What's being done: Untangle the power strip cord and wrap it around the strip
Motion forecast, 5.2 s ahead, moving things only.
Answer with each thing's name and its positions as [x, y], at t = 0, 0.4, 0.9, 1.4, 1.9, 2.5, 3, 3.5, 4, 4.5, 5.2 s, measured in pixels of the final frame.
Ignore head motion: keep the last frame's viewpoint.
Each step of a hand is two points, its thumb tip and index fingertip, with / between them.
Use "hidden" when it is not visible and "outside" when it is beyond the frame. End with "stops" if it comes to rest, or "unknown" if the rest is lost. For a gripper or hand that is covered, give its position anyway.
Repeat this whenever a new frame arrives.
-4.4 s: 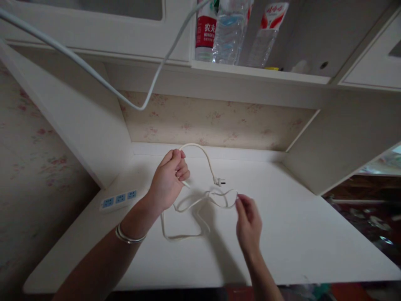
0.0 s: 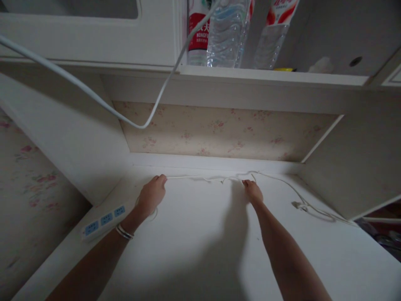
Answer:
white power strip with cord: [107, 220] [105, 219] [112, 218] [108, 227] [44, 244] [112, 246] [140, 236] [151, 293] [142, 234] [172, 294] [167, 255]
left hand: [165, 181]/[166, 183] [158, 202]/[162, 200] [122, 223]/[123, 204] [120, 232]/[117, 218] [77, 238]/[68, 230] [123, 257]/[119, 235] [135, 250]/[138, 225] outside/[156, 269] [136, 247]/[141, 214] outside/[178, 271] [161, 286]/[163, 245]
right hand: [245, 181]/[244, 183] [235, 190]/[233, 187] [233, 199]/[228, 194] [160, 223]/[160, 206] [173, 205]/[176, 210] [166, 217]/[171, 189] [141, 271]/[152, 262] [165, 241]/[175, 240] [169, 258]/[174, 270] [171, 266]/[190, 272] [178, 226]/[179, 239]

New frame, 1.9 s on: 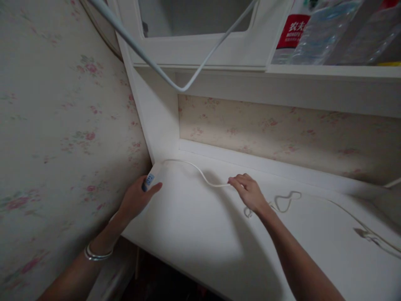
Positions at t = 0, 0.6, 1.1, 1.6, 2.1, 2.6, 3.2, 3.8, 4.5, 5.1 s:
white power strip with cord: [148, 181] [183, 197] [198, 198] [213, 234] [202, 196] [227, 242] [223, 216] [211, 188] [223, 206] [227, 257]
left hand: [161, 185]/[152, 180] [191, 206]/[185, 192] [196, 206]/[198, 190] [203, 237]/[217, 221] [198, 203]/[206, 181] [216, 250]/[229, 231] [226, 229]/[227, 205] [215, 194]/[210, 182] [215, 210]/[222, 197] [221, 280]/[229, 255]
right hand: [228, 182]/[227, 189] [220, 190]/[225, 170] [198, 222]/[203, 221] [224, 204]/[229, 208] [221, 220]/[221, 231] [231, 221]/[243, 233] [229, 200]/[225, 212] [231, 226]/[231, 227] [234, 220]/[236, 220] [232, 225]/[236, 226]

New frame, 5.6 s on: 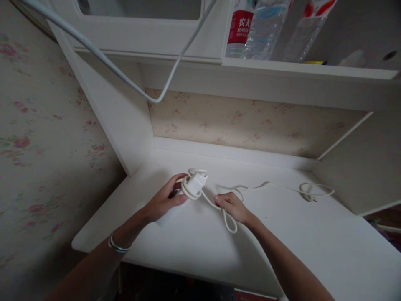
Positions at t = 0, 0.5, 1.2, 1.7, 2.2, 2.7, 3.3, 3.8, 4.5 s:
white power strip with cord: [185, 191] [158, 174] [188, 195] [209, 238] [202, 205] [195, 186] [208, 214] [214, 233] [200, 188]
left hand: [186, 196]/[190, 181] [164, 167]/[165, 169] [187, 203]/[188, 191] [206, 255]/[210, 230] [205, 219]/[201, 197] [198, 193]/[191, 183] [205, 223]/[207, 208] [213, 250]/[214, 225] [200, 197]/[195, 188]
right hand: [215, 198]/[223, 210] [224, 207]/[230, 215] [224, 201]/[226, 200] [225, 184]/[225, 187] [219, 203]/[220, 210] [219, 224]/[221, 219] [213, 214]/[220, 212] [215, 203]/[220, 206] [208, 228]/[215, 231]

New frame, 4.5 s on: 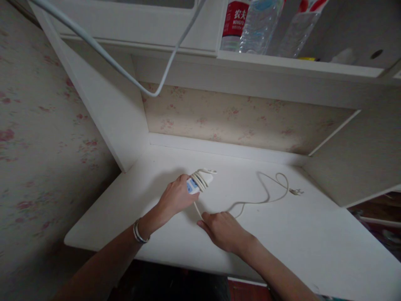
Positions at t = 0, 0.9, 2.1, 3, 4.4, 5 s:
white power strip with cord: [195, 183] [215, 231] [203, 197] [213, 199] [214, 197] [204, 184]
left hand: [195, 192]/[191, 183] [210, 242]/[213, 225] [197, 207]/[201, 197] [205, 210]/[206, 192] [203, 206]/[204, 191] [194, 191]/[197, 183]
right hand: [202, 221]/[210, 224] [212, 196]/[227, 209] [210, 217]/[216, 221] [217, 195]/[218, 207] [222, 193]/[225, 205] [218, 225]/[222, 229]

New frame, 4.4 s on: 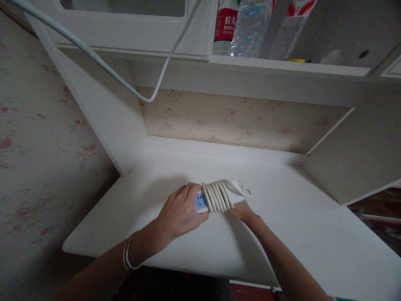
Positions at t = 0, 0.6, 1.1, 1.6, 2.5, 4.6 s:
white power strip with cord: [211, 198] [202, 186] [224, 243] [212, 205] [217, 207] [237, 243]
left hand: [200, 208]/[201, 192] [192, 193]/[195, 185] [211, 248]/[218, 230] [201, 214]/[203, 199] [213, 219]/[210, 208] [225, 259]/[231, 226]
right hand: [220, 194]/[224, 206] [215, 226]/[220, 230] [215, 184]/[224, 193] unknown

